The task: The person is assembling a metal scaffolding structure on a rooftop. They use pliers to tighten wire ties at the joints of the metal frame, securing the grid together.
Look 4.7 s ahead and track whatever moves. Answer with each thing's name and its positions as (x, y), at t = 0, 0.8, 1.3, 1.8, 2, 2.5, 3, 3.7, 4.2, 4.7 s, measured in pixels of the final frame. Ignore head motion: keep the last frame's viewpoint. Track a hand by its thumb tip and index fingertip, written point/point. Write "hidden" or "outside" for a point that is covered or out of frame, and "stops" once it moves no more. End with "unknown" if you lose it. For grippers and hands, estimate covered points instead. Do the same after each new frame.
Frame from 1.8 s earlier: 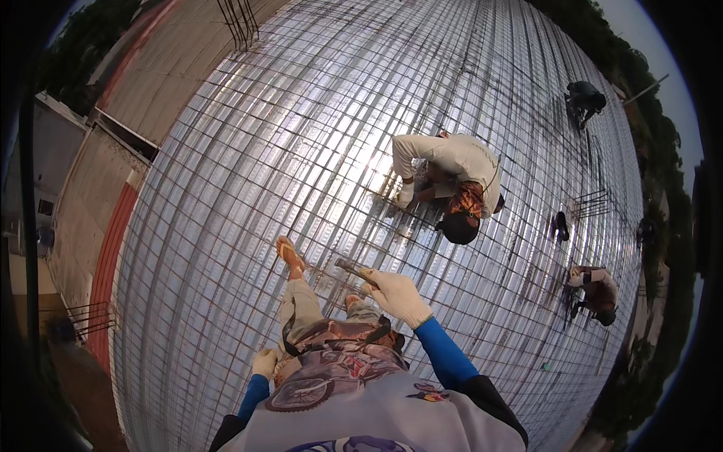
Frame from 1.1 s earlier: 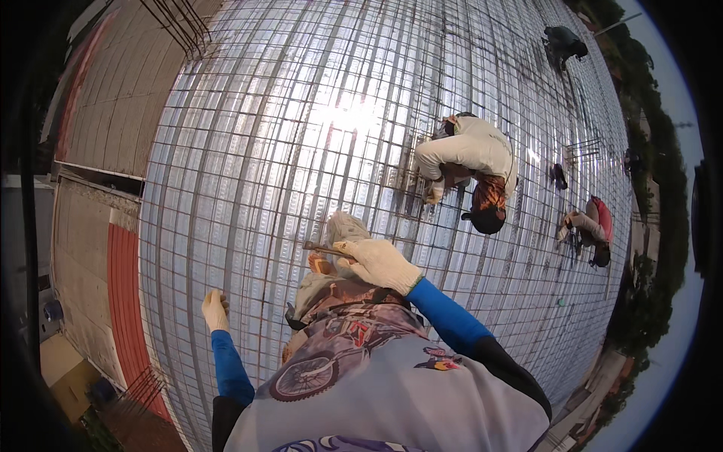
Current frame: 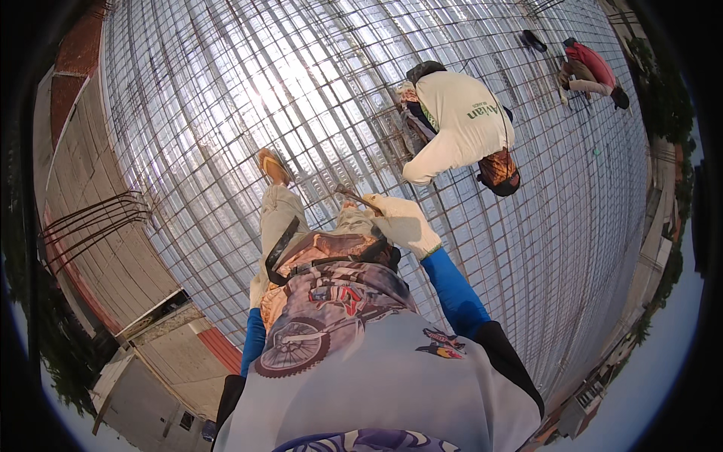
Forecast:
dark metal pliers: (359, 199) (343, 168) outside (312, 28) (297, 1) outside outside hidden hidden hidden
left hand: (267, 273)/(270, 273) (155, 107)/(159, 112) (170, 104)/(171, 113) (187, 13)/(188, 21) outside outside outside outside unknown
right hand: (369, 214)/(368, 200) (334, 175)/(333, 186) outside/(321, 10) (304, 29)/(299, 37) (291, 2)/(284, 10) outside outside outside outside outside

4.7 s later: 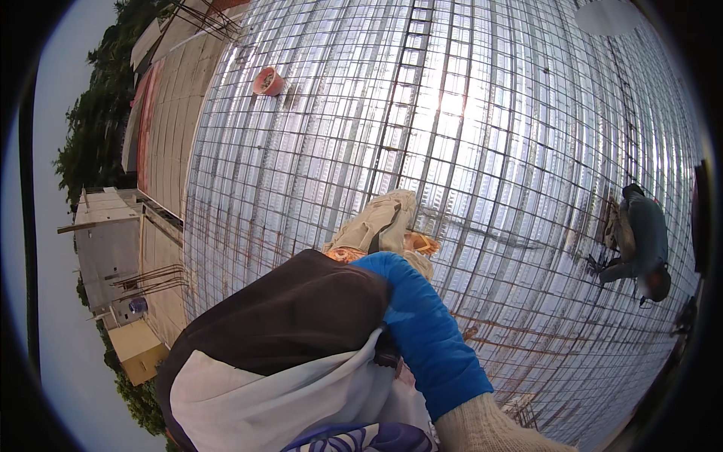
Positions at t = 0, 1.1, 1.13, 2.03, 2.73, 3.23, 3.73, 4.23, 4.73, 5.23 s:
dark metal pliers: hidden (469, 258) (468, 255) (481, 252) (485, 249) (489, 248) (492, 246) (497, 252) (490, 248) (476, 238)
single thin tie wire: hidden hidden hidden hidden (454, 215) (461, 221) (463, 226) (461, 224) (472, 228) (510, 253)
left hand: outside (459, 183)/(456, 183) (456, 182)/(452, 182) (455, 206)/(452, 205) (456, 210)/(451, 208) (460, 218)/(455, 215) (458, 220)/(453, 219) (458, 217)/(453, 215) (469, 219)/(463, 217) (506, 251)/(497, 253)
right hand: (456, 323)/(449, 325) (462, 248)/(459, 248) (463, 245)/(461, 245) (475, 238)/(473, 245) (485, 243)/(484, 244) (490, 243)/(487, 241) (493, 243)/(489, 240) (491, 244)/(488, 243) (484, 240)/(482, 239) (472, 228)/(469, 226)

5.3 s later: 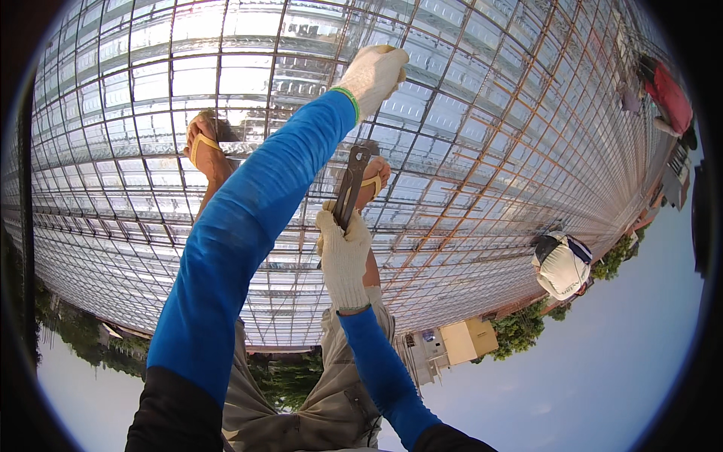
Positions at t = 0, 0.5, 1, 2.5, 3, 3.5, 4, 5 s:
dark metal pliers: (350, 188) (358, 276) (631, 393) (531, 377) (515, 380) (570, 430) (558, 451) outside
single thin tie wire: (411, 34) hidden hidden (436, 398) (417, 413) outside outside outside
left hand: (406, 57)/(407, 71) (648, 72)/(633, 62) unknown
right hand: (322, 213)/(322, 210) (329, 297)/(333, 290) (616, 416)/(634, 370) (486, 403)/(495, 362) (476, 398)/(475, 378) (547, 441)/(544, 441) (560, 449)/(555, 450) outside

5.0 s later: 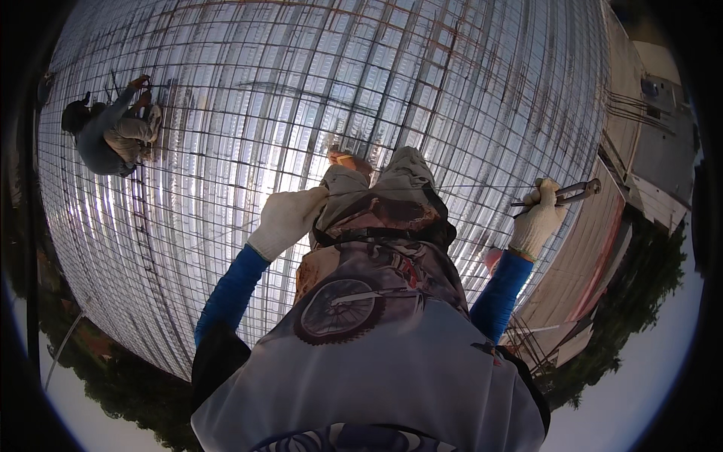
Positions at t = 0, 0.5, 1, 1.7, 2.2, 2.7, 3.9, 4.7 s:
dark metal pliers: (565, 194) (521, 284) (498, 247) (339, 158) (318, 99) (319, 101) (401, 265) (359, 317)
single thin tie wire: (452, 188) (348, 205) (296, 184) (308, 131) (318, 135) (317, 136) (366, 143) (514, 222)
bundle of tie wires: (303, 94) (303, 94) (303, 94) (303, 94) (303, 94) (320, 110) (402, 230) (351, 289)
left hand: (322, 203)/(324, 194) (308, 211)/(313, 205) (273, 194)/(275, 186) (293, 139)/(295, 137) (308, 142)/(309, 138) (307, 143)/(307, 140) (357, 149)/(355, 142) (510, 222)/(507, 218)
right hand: (547, 181)/(547, 182) (507, 270)/(509, 271) (486, 242)/(488, 240) (340, 165)/(344, 169) (316, 101)/(322, 91) (317, 105)/(322, 99) (391, 271)/(392, 275) (351, 317)/(345, 319)

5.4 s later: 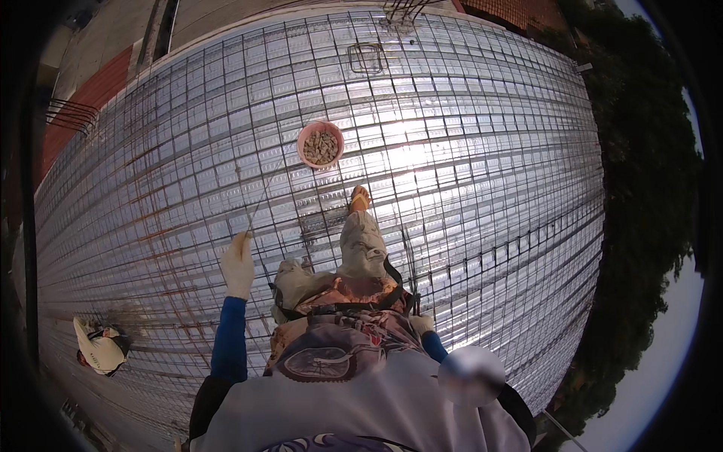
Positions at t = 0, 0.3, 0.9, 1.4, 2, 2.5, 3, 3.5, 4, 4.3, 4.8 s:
dark metal pliers: (416, 307) (462, 219) (451, 159) (435, 94) (415, 60) (417, 38) (401, 38) (393, 59) (385, 75) (385, 69) (392, 52)
single thin tie wire: (258, 206) (266, 182) (296, 118) outside outside outside outside outside (355, 4) (364, 8) (391, 20)
bundle of tie wires: (411, 271) (461, 194) (450, 118) (435, 52) (420, 23) (417, 7) (406, 3) (399, 23) (377, 37) (377, 25) (377, 25)
left hand: (244, 238)/(245, 231) (270, 214)/(270, 210) (295, 139)/(296, 143) (272, 7)/(273, 13) outside outside outside outside outside (346, 0)/(351, 2) (370, 19)/(378, 20)
right hand: (410, 319)/(413, 323) (455, 236)/(456, 240) (443, 177)/(445, 184) (426, 105)/(428, 113) (405, 66)/(406, 71) (410, 47)/(411, 51) (394, 45)/(393, 48) (386, 65)/(386, 69) (374, 75)/(377, 83) (377, 70)/(378, 75) (383, 53)/(384, 59)

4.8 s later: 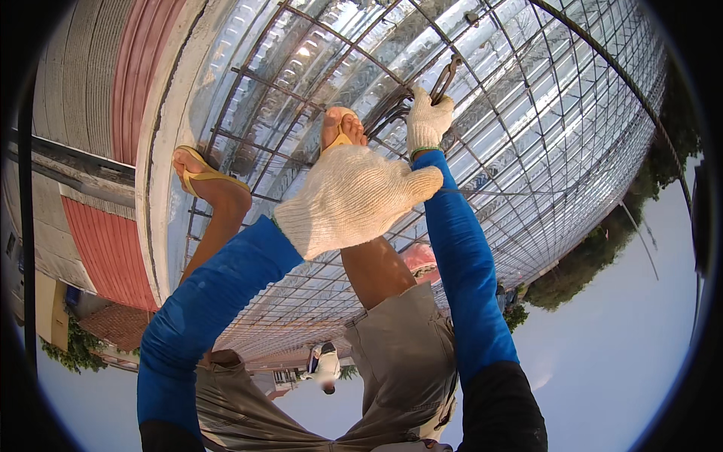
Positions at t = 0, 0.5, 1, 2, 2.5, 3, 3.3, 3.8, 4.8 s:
dark metal pliers: (443, 82) (436, 75) (419, 89) stops
single thin tie wire: (486, 192) (455, 126) (442, 105) (522, 199) (525, 191) (473, 127) (372, 52) (343, 50) (327, 74)
left hand: (403, 197)/(427, 178) (396, 133)/(409, 120) (369, 122)/(389, 100) (424, 177)/(428, 173) (374, 152)/(374, 145) (437, 97)/(452, 89) (355, 12)/(374, 7) outside outside
right hand: (418, 88)/(427, 101) (418, 87)/(435, 99) (521, 101)/(492, 70) (634, 219)/(637, 207) (644, 259)/(656, 250) (482, 164)/(482, 151) (391, 101)/(386, 90) (360, 93)/(349, 98) (420, 141)/(411, 136)

